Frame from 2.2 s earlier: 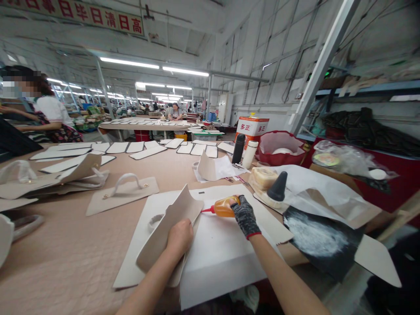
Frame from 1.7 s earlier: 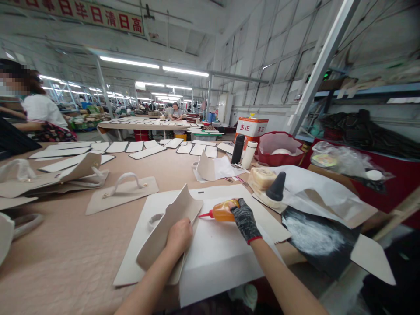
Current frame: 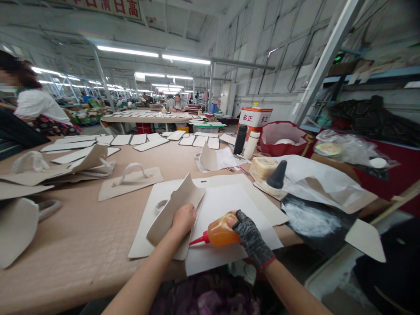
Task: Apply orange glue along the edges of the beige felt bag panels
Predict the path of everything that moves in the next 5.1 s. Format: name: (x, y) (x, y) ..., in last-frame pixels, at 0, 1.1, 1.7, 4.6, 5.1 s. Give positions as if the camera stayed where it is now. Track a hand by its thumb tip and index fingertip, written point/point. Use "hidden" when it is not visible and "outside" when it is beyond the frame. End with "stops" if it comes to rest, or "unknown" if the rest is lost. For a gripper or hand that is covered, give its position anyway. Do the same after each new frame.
orange glue bottle with red nozzle: (222, 231) (222, 227) (229, 195) hidden (226, 202)
beige felt bag panel with handle: (174, 213) (173, 212) (173, 214) (225, 160) (225, 160)
beige felt bag panel with handle: (131, 183) (131, 183) (131, 183) (66, 252) (144, 223)
left hand: (194, 209)/(193, 213) (194, 209)/(193, 213) (194, 212)/(200, 206) (99, 182)/(106, 184) (176, 226)/(169, 214)
right hand: (229, 217)/(228, 216) (229, 214)/(228, 215) (235, 198)/(227, 197) unknown

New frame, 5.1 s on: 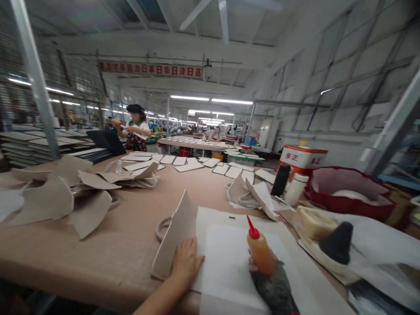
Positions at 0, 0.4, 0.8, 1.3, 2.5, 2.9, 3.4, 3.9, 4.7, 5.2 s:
orange glue bottle with red nozzle: (260, 250) (260, 250) (259, 250) (257, 249) (244, 231) (244, 231) (243, 234) (243, 239) (238, 259) (235, 269)
beige felt bag panel with handle: (176, 238) (175, 232) (172, 234) (187, 232) stops
left hand: (200, 255)/(195, 239) (194, 234)/(192, 233) (190, 238)/(191, 240) (200, 238)/(204, 236) (209, 235)/(210, 237) stops
right hand: (265, 251)/(259, 246) (266, 249)/(261, 248) (268, 249)/(263, 249) (267, 246)/(262, 246) (251, 226)/(254, 225) (250, 225)/(253, 225) (249, 227)/(253, 226) (249, 231)/(252, 230) (247, 248)/(248, 249) (243, 255)/(244, 257)

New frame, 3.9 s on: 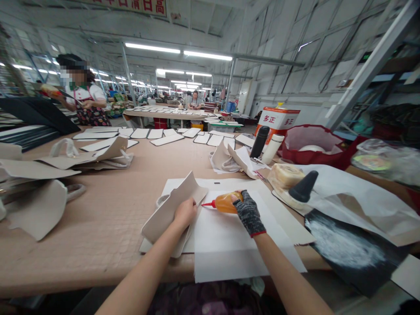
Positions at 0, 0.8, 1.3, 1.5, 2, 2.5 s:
orange glue bottle with red nozzle: (227, 203) (224, 223) (222, 232) (222, 236) (246, 209) (241, 212)
left hand: (195, 206)/(196, 207) (195, 206)/(196, 207) (195, 206)/(196, 207) (195, 206)/(196, 208) (196, 212)/(198, 214) (200, 203)/(205, 197)
right hand: (233, 195)/(235, 194) (232, 212)/(233, 211) (229, 219)/(230, 219) (229, 222)/(229, 221) (253, 213)/(244, 211) (247, 210)/(240, 211)

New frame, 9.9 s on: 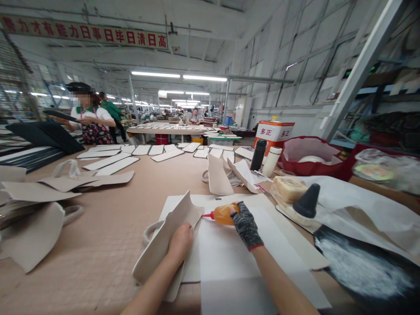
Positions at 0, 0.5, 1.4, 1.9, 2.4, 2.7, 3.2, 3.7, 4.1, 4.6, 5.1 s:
orange glue bottle with red nozzle: (224, 214) (225, 220) (224, 245) (223, 261) (224, 272) (235, 234) (227, 217) (226, 225) (224, 244) (246, 235) (241, 226)
left hand: (191, 228)/(192, 233) (191, 228)/(192, 233) (191, 228)/(192, 232) (192, 229)/(193, 233) (192, 229)/(193, 233) (192, 229)/(193, 233) (191, 229)/(192, 233) (191, 229)/(192, 233) (191, 229)/(192, 233) (191, 233)/(195, 235) (196, 224)/(202, 217)
right hand: (232, 206)/(233, 206) (232, 212)/(233, 212) (232, 231)/(233, 231) (231, 244)/(231, 243) (232, 252)/(231, 254) (243, 224)/(241, 226) (234, 209)/(236, 210) (232, 215)/(234, 215) (229, 230)/(230, 230) (252, 227)/(238, 232) (249, 225)/(240, 226)

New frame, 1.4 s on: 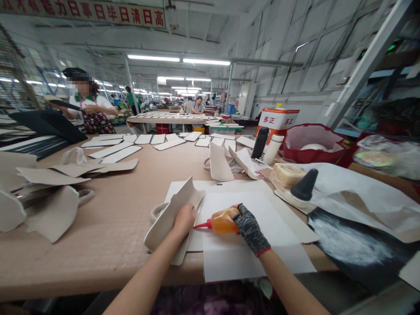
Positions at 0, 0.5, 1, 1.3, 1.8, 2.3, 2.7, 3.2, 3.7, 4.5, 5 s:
orange glue bottle with red nozzle: (224, 221) (223, 234) (223, 242) (234, 213) (227, 199) (225, 206) (223, 221) (244, 213) (239, 206) stops
beige felt bag panel with handle: (173, 217) (173, 217) (173, 217) (173, 218) (172, 217) (173, 217) (173, 218) (173, 218) (173, 214) (189, 200) hidden
left hand: (193, 209)/(195, 213) (194, 209)/(195, 213) (194, 209)/(195, 213) (194, 209)/(195, 213) (193, 209)/(194, 213) (193, 209)/(194, 213) (193, 209)/(194, 213) (194, 212)/(197, 215) (198, 205)/(203, 199) (196, 186)/(198, 187) unknown
right hand: (231, 210)/(232, 210) (230, 220)/(229, 220) (230, 227)/(230, 229) (242, 204)/(239, 206) (234, 191)/(235, 192) (231, 197)/(233, 197) (228, 208)/(229, 210) (249, 205)/(236, 211) (247, 205)/(238, 206) stops

